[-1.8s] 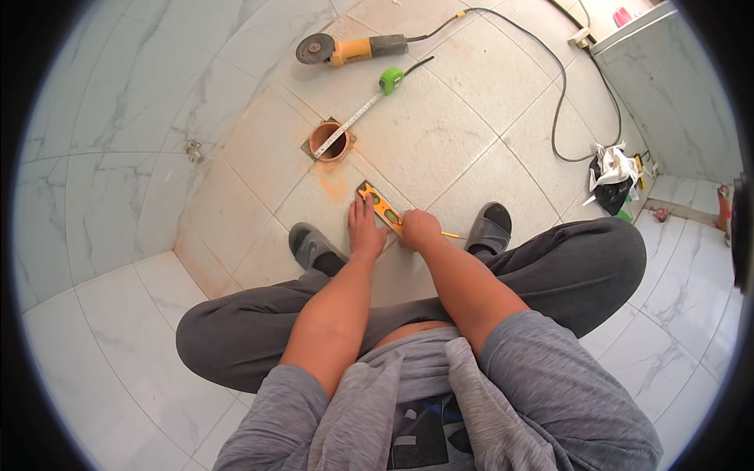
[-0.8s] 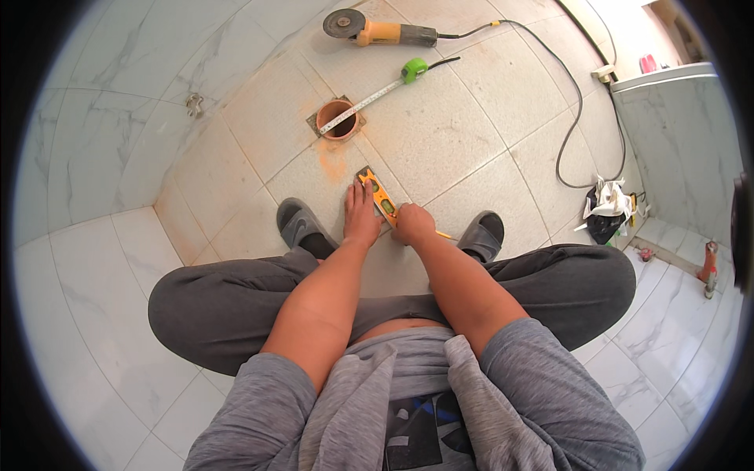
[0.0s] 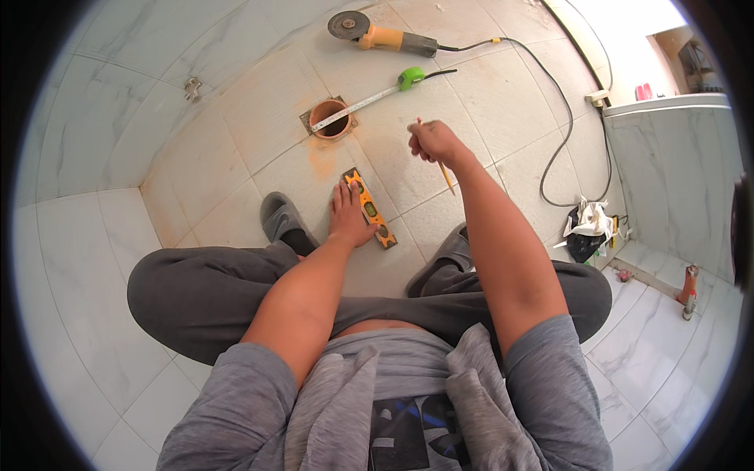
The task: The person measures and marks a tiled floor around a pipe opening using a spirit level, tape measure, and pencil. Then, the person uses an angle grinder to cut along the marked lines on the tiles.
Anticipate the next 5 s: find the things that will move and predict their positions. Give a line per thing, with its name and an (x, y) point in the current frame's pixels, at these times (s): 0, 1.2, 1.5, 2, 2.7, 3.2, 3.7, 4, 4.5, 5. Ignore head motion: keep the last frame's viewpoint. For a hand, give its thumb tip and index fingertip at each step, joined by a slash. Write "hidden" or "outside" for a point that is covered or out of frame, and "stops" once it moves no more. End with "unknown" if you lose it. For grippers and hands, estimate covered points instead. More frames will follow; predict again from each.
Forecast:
yellow spirit level: (369, 208) (370, 210) (370, 210) (370, 210) (370, 210) (370, 210) (372, 207) (371, 203) (453, 102) (450, 161)
yellow pencil: (441, 165) (389, 218) (363, 167) (388, 217) (393, 221) (364, 148) (503, 100) (529, 68) (473, 91) (477, 96)
right hand: (406, 129)/(411, 152) (383, 205)/(388, 207) (361, 155)/(368, 158) (381, 207)/(388, 206) (393, 210)/(393, 212) (367, 149)/(365, 148) (491, 76)/(511, 88) (524, 70)/(539, 79) (465, 122)/(480, 110) (468, 117)/(476, 112)

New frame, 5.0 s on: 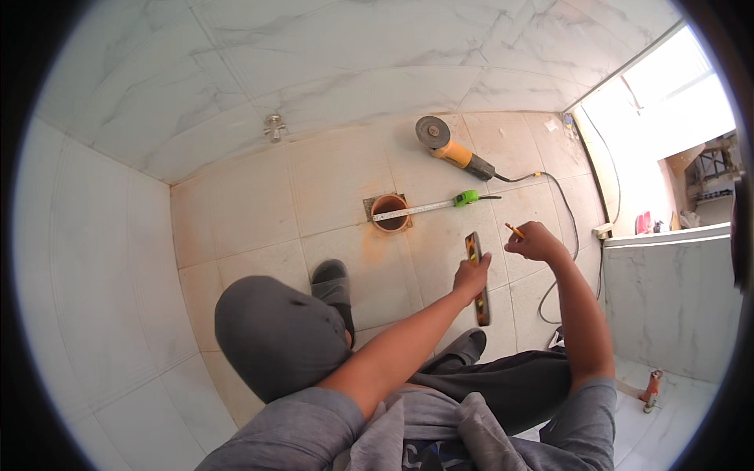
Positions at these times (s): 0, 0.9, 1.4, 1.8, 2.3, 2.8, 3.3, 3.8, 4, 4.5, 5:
yellow spirit level: (478, 279) (446, 273) (441, 272) (435, 266) (395, 226) (393, 246) (389, 257) (388, 259) (390, 262) (399, 265) (403, 265)
yellow pencil: (517, 233) (487, 258) (464, 280) (460, 274) (451, 305) (425, 277) stops
green tape measure: (467, 198) (478, 270) (458, 293) (456, 285) (448, 320) (419, 294) stops
left hand: (489, 254)/(477, 270) (455, 255)/(453, 264) (447, 259)/(441, 264) (439, 252)/(435, 256) (400, 212)/(390, 214) (394, 233)/(390, 238) (393, 244)/(392, 248) (390, 245)/(387, 250) (390, 248)/(386, 250) (404, 251)/(402, 256) (407, 253)/(403, 253)
right hand: (506, 249)/(512, 245) (476, 270)/(487, 266) (454, 281)/(460, 274) (452, 274)/(454, 273) (445, 306)/(444, 308) (420, 278)/(419, 282) stops

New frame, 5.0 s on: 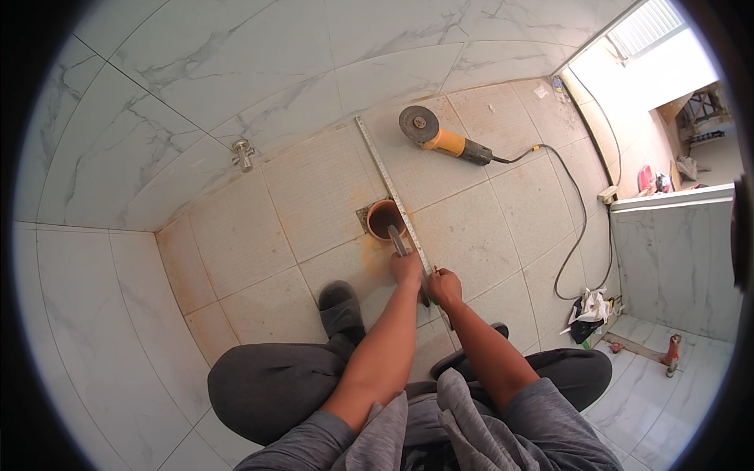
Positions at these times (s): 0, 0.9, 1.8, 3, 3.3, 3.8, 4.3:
yellow spirit level: (409, 265) (411, 265) (388, 285) (334, 207) (361, 207) stops
yellow pencil: (437, 272) (434, 273) (432, 272) (432, 307) (439, 320) stops
green tape measure: (435, 291) (432, 290) (431, 290) (433, 328) (440, 336) stops
left hand: (411, 253)/(408, 253) (416, 250)/(404, 255) (395, 266)/(371, 272) (348, 198)/(340, 198) (373, 204)/(361, 199) stops
right hand: (434, 275)/(434, 278) (431, 275)/(432, 276) (429, 274)/(429, 277) (427, 308)/(429, 311) (435, 320)/(434, 325) stops

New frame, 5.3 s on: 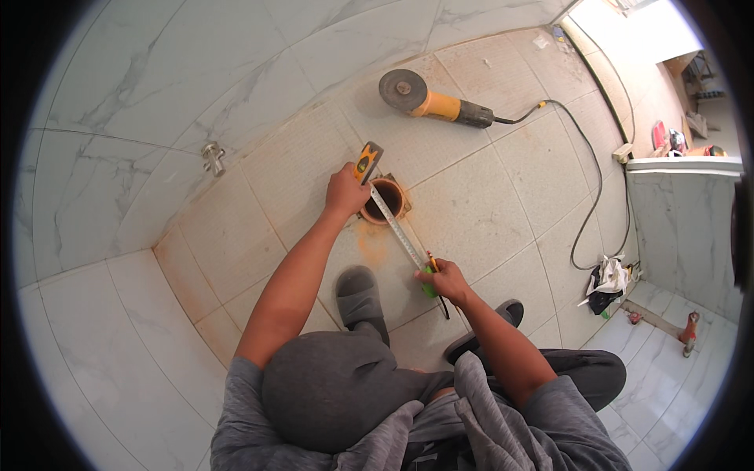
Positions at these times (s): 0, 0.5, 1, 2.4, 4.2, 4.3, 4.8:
yellow spirit level: (358, 185) (358, 185) (361, 185) (406, 170) (424, 166) stops
yellow pencil: (434, 264) (432, 264) (426, 274) (429, 268) (457, 144) stops
left hand: (368, 182)/(354, 177) (368, 183)/(355, 175) (369, 184)/(355, 177) (418, 165)/(418, 150) (390, 184)/(386, 174) stops
right hand: (415, 275)/(423, 272) (416, 283)/(429, 265) (419, 287)/(428, 268) (420, 284)/(428, 264) (459, 161)/(453, 134) (460, 157)/(451, 135) (462, 160)/(450, 141)

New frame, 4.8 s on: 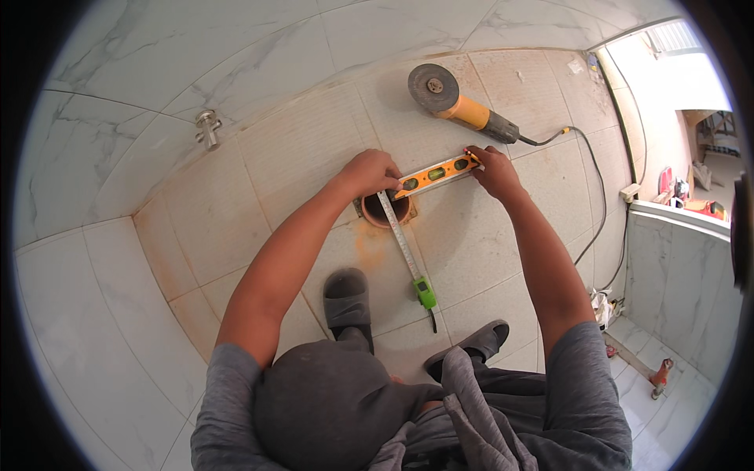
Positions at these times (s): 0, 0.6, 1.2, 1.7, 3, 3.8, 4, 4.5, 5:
yellow pencil: (475, 158) (474, 158) (474, 158) (474, 158) (474, 159) (473, 159) (499, 150) (476, 188) (466, 188)
left hand: (398, 189)/(396, 178) (396, 189)/(395, 179) (396, 189)/(394, 180) (396, 189)/(393, 179) (395, 189)/(395, 179) (416, 183)/(433, 184) stops

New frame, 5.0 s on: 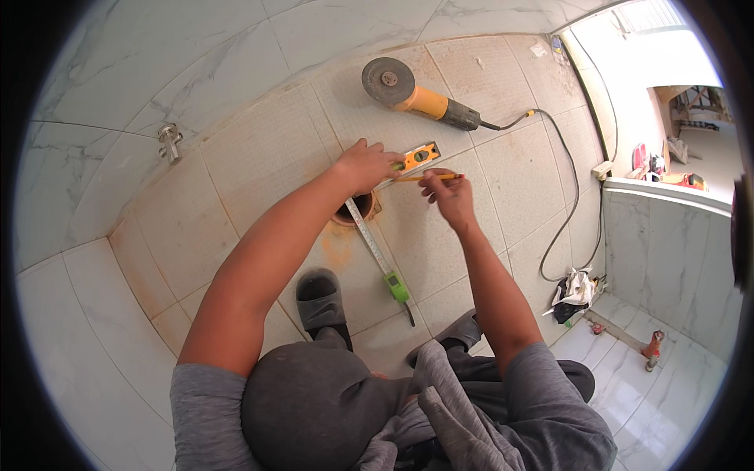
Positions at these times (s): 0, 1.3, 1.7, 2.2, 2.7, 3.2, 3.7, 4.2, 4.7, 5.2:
yellow spirit level: (399, 165) (397, 166) (396, 165) (396, 165) (397, 167) (297, 161) (285, 208) (290, 219) (292, 220) hidden
yellow pencil: (429, 178) (434, 170) (418, 180) (612, 181) (527, 231) (432, 277) (403, 278) (412, 272) (383, 291) (384, 294)
green tape measure: (396, 286) (396, 286) (396, 286) (396, 286) (396, 286) (396, 286) (396, 285) (394, 286) (374, 297) (378, 295)
left hand: (377, 177)/(396, 179) (373, 176)/(395, 178) (370, 175)/(394, 177) (368, 180)/(394, 175) (393, 179)/(391, 162) (300, 178)/(292, 154) (281, 224)/(278, 201) (287, 234)/(283, 212) (290, 234)/(286, 212) unknown
right hand: (429, 172)/(427, 175) (435, 163)/(432, 170) (423, 170)/(420, 182) (586, 169)/(574, 171) (558, 322)/(555, 317) (423, 293)/(442, 277) (385, 302)/(416, 283) (387, 296)/(418, 269) (369, 317)/(389, 285) (372, 311)/(391, 285)

